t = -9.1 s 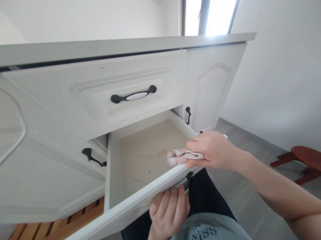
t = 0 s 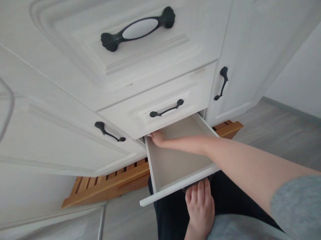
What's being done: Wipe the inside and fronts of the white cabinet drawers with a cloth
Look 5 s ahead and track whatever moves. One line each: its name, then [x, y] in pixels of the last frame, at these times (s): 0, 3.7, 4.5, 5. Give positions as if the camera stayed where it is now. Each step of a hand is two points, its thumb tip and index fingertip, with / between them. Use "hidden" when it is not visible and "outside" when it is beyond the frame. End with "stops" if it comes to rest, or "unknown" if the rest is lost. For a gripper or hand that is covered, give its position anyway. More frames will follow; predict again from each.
pink patterned cloth: [149, 135] [158, 145] [175, 154] [188, 160]
right hand: [151, 134]/[149, 134] [154, 149]/[156, 149] unknown

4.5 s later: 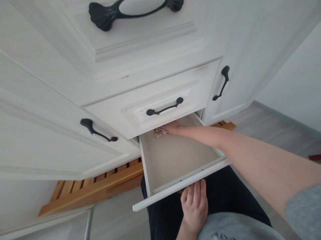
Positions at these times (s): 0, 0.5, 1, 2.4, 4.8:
pink patterned cloth: [170, 153] [184, 160] [177, 126] [124, 208] [239, 130]
white drawer with black handle: [181, 172] [182, 176] [185, 170] [180, 172] [181, 182]

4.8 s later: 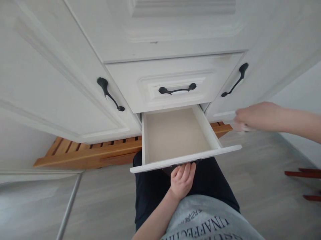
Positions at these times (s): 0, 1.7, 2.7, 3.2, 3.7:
pink patterned cloth: [240, 125] [161, 132] hidden hidden hidden
white drawer with black handle: [182, 152] [186, 132] [171, 117] stops
left hand: [189, 172]/[195, 165] [179, 143]/[181, 135] [179, 176]/[178, 170] [180, 171]/[178, 170] [179, 169]/[177, 170]
right hand: [240, 117]/[239, 124] [170, 141]/[167, 126] unknown

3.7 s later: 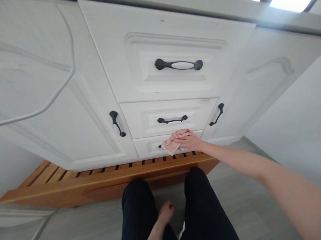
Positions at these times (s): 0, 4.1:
left hand: [176, 205]/[174, 206] [153, 186]/[157, 175]

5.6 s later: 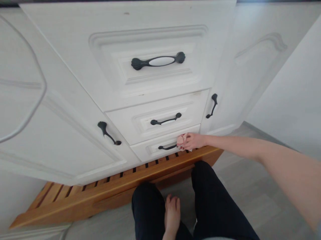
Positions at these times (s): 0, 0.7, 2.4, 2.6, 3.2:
pink patterned cloth: [183, 142] [193, 140] [192, 196] [190, 190] [192, 204]
left hand: [176, 201]/[177, 199] [179, 203]/[180, 203] [164, 189]/[157, 186] [175, 194]/[173, 185] [190, 199]/[185, 190]
right hand: [181, 149]/[182, 149] [192, 145]/[189, 147] [194, 182]/[188, 189] [192, 189]/[188, 185] [193, 208]/[182, 178]

